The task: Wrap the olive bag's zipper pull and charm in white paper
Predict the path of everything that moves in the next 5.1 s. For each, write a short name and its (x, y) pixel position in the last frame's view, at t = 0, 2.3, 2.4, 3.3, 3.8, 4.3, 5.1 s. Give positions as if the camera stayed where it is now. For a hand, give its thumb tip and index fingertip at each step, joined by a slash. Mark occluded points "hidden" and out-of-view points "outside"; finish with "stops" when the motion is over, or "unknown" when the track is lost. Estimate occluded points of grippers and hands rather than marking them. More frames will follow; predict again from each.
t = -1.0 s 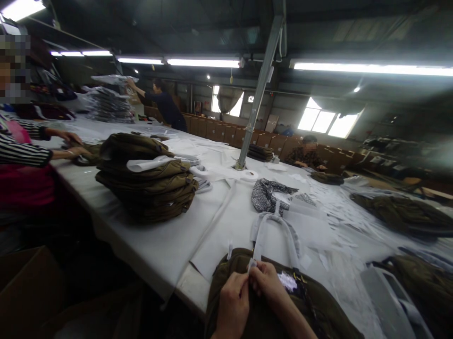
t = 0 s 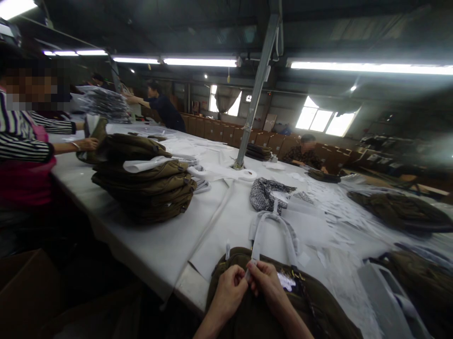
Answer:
small white paper zipper-pull wrap: (248, 275) hidden (246, 264) (248, 263) (249, 263) (249, 266) (243, 266)
right hand: (250, 260)/(248, 274) outside outside (249, 272)/(248, 281) (249, 272)/(249, 282) (250, 274)/(250, 284) (253, 280)/(248, 269)

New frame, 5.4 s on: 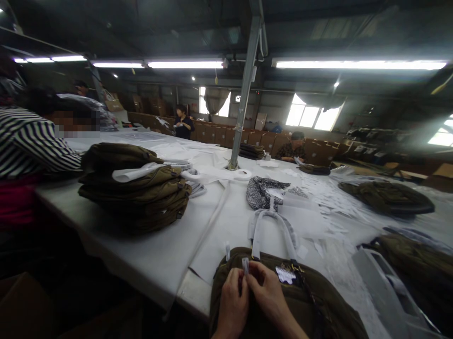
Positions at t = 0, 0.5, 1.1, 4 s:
small white paper zipper-pull wrap: (246, 266) (253, 270) (255, 267) hidden
white wrapping paper sheet: (303, 218) (303, 218) (303, 218) (330, 216)
left hand: (245, 277)/(249, 281) (243, 274)/(245, 273) (248, 291)/(254, 278) unknown
right hand: (249, 274)/(245, 268) (252, 274)/(251, 276) (253, 271)/(253, 273) (351, 226)/(347, 224)

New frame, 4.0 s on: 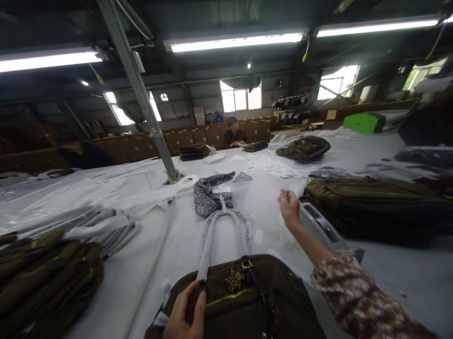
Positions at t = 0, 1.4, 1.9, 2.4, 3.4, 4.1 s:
white wrapping paper sheet: (263, 196) (246, 294) hidden hidden (180, 288) (180, 288)
thin clear plastic tag fastener: hidden hidden (336, 288) (342, 288) (335, 285) (319, 253)
right hand: (282, 195)/(280, 193) (286, 291)/(277, 294) (340, 288)/(339, 296) (344, 290)/(343, 299) (342, 299)/(327, 291) (336, 295)/(325, 295)

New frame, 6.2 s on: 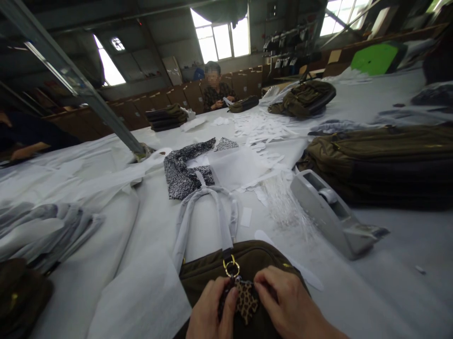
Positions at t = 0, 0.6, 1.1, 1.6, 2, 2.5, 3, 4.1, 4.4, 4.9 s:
leopard-print charm with cord and ring: (245, 299) (242, 284) (241, 282) (240, 286) (240, 286) (237, 285) (229, 291) (226, 297) (220, 299) (227, 297)
left hand: (236, 287)/(236, 285) (232, 280)/(230, 285) (242, 285)/(232, 284) (237, 275)/(232, 273) (235, 274)/(230, 280) (235, 280)/(228, 280) (230, 270)/(231, 269) (230, 279)/(230, 271) (229, 278)/(231, 274) (233, 284)/(230, 276)
right hand: (259, 282)/(255, 291) (255, 274)/(251, 283) (252, 274)/(248, 284) (250, 271)/(246, 282) (250, 269)/(246, 279) (248, 269)/(244, 278) (248, 269)/(244, 278) (245, 272)/(241, 282) (246, 274)/(242, 284) (243, 275)/(237, 281)

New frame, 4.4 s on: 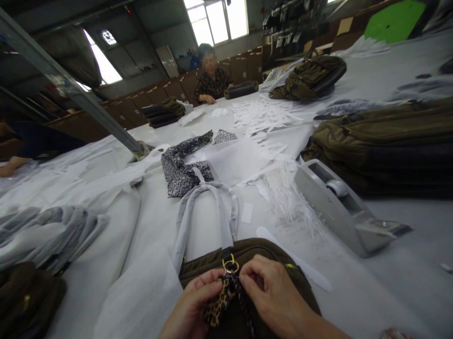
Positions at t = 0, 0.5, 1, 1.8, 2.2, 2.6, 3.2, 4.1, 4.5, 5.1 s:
leopard-print charm with cord and ring: (221, 301) (228, 299) (228, 303) (231, 297) (234, 291) (237, 285) (237, 285) (238, 288) stops
thin clear plastic tag fastener: hidden hidden hidden (229, 279) (228, 274) (245, 269) (235, 263) (233, 274) (231, 278) (234, 273)
left hand: (227, 283)/(231, 277) (232, 288)/(230, 278) (229, 275)/(231, 284) (220, 275)/(220, 277) (208, 271)/(214, 283) (223, 267)/(224, 268) (219, 268)/(224, 269) (232, 280)/(236, 283) (231, 280)/(234, 285) (232, 274)/(234, 280)
right hand: (246, 276)/(243, 288) (243, 278)/(237, 285) (243, 277)/(235, 282) (244, 283)/(236, 284) (246, 274)/(243, 279) (262, 236)/(257, 237) (250, 259)/(249, 256) (236, 276)/(237, 283) (235, 280)/(238, 291) (234, 275)/(238, 279)

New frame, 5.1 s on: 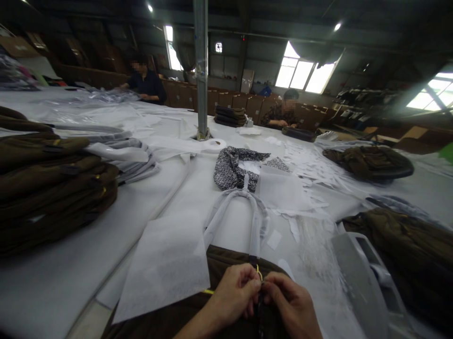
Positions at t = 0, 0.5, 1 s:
left hand: (262, 282)/(259, 288) (259, 284)/(259, 290) (257, 270)/(257, 283)

